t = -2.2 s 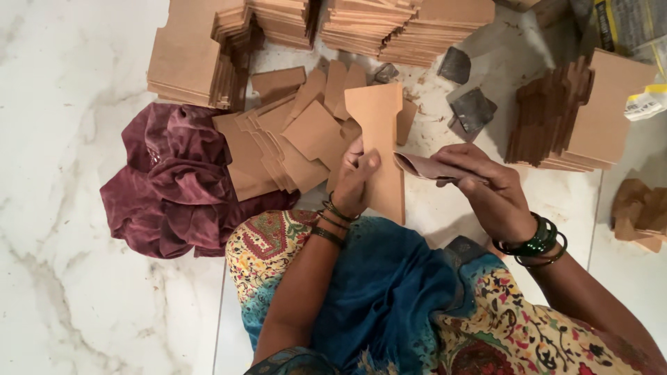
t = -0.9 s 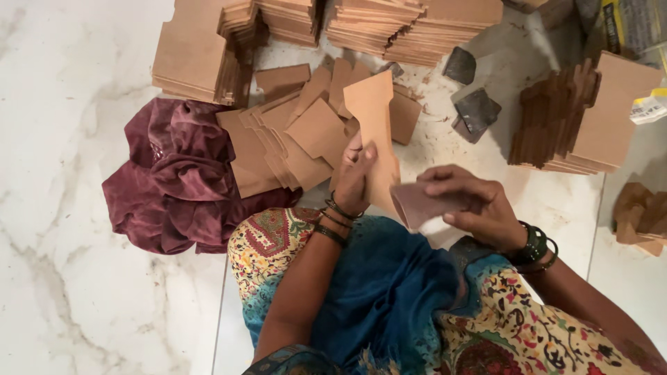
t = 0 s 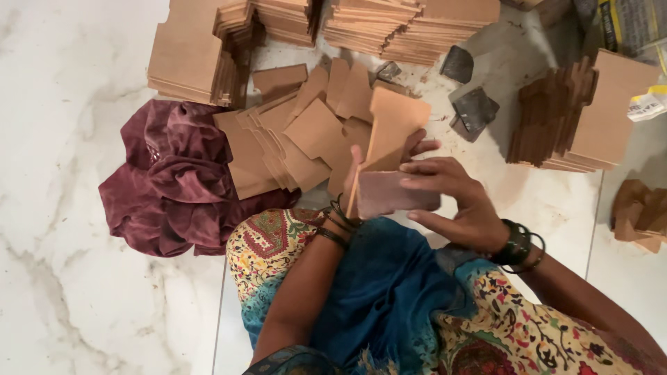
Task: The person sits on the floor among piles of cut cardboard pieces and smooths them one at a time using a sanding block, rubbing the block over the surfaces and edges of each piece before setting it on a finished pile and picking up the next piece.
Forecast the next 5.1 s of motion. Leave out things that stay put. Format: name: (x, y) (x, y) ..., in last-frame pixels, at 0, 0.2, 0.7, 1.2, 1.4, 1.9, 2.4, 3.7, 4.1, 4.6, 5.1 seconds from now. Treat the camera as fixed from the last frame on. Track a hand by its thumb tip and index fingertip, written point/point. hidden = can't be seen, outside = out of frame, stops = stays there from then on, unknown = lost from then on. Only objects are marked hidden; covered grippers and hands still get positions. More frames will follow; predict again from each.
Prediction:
notched brown cardboard piece: (388, 146) (381, 149) (386, 180) (397, 177) (410, 132) (401, 123) (395, 127) (403, 153) (411, 168) (403, 164) (407, 154)
maroon sandpaper block: (396, 194) (378, 200) (399, 152) (422, 147) (408, 164) (413, 159) (412, 163) (429, 189) (451, 133) (443, 165) (428, 185)
left hand: (349, 139)/(417, 130) (343, 135)/(411, 118) (341, 154)/(410, 149) (402, 192)/(419, 161) (398, 196)/(412, 165) (399, 194)/(402, 135) (400, 191)/(396, 123) (411, 197)/(394, 121) (404, 209)/(408, 138) (404, 196)/(400, 125) (407, 194)/(399, 126)
right hand: (412, 219)/(404, 187) (390, 223)/(381, 199) (407, 175)/(407, 154) (430, 173)/(435, 143) (417, 190)/(413, 161) (422, 184)/(421, 154) (421, 189)/(420, 162) (450, 205)/(439, 176) (464, 161)/(467, 128) (451, 179)/(447, 157) (443, 198)/(435, 176)

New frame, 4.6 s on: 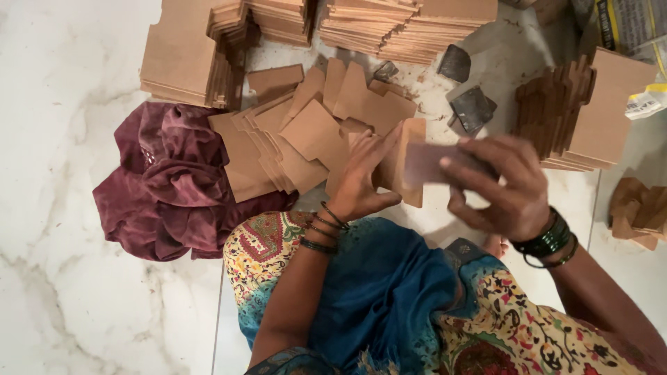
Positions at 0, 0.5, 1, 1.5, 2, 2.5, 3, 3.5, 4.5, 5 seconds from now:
notched brown cardboard piece: (401, 165) (406, 154) (400, 155) (395, 157) (398, 161) (401, 162) (397, 164) (351, 140) (379, 177) (349, 143)
maroon sandpaper block: (442, 166) (427, 186) (433, 182) (435, 165) (442, 154) (442, 119) (440, 126) (390, 177) (400, 150) (390, 194)
left hand: (403, 197)/(398, 124) (406, 195)/(397, 126) (401, 192)/(393, 127) (401, 198)/(389, 124) (396, 198)/(393, 125) (401, 202)/(399, 128) (402, 200)/(395, 129) (310, 148)/(360, 129) (338, 149)/(361, 137) (300, 133)/(344, 117)
right hand: (450, 180)/(447, 158) (442, 199)/(434, 177) (449, 193)/(442, 159) (447, 185)/(438, 151) (447, 178)/(443, 141) (454, 148)/(449, 110) (454, 156)/(446, 115) (407, 196)/(396, 166) (413, 173)/(411, 143) (410, 206)/(403, 187)

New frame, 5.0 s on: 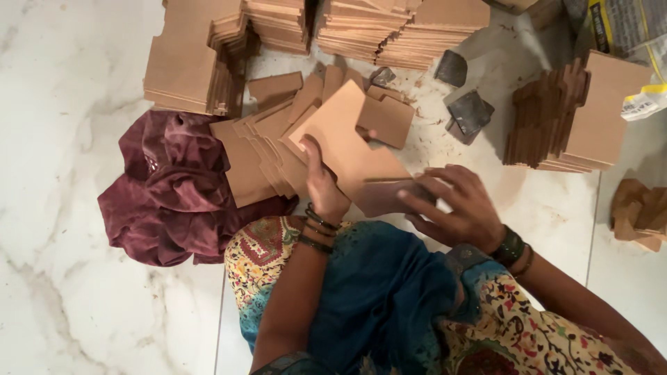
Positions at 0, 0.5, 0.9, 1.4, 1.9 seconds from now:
notched brown cardboard piece: (349, 148) (360, 167) (375, 174) (377, 198) (384, 182)
maroon sandpaper block: (391, 198) (378, 213) (370, 220) (400, 178) (421, 126)
left hand: (301, 138)/(344, 122) (347, 149)/(386, 157) (347, 152)/(394, 139) (331, 155)/(395, 135) (369, 168)/(396, 150)
right hand: (412, 210)/(404, 191) (392, 233)/(386, 195) (382, 236)/(374, 203) (406, 206)/(409, 169) (427, 157)/(442, 114)

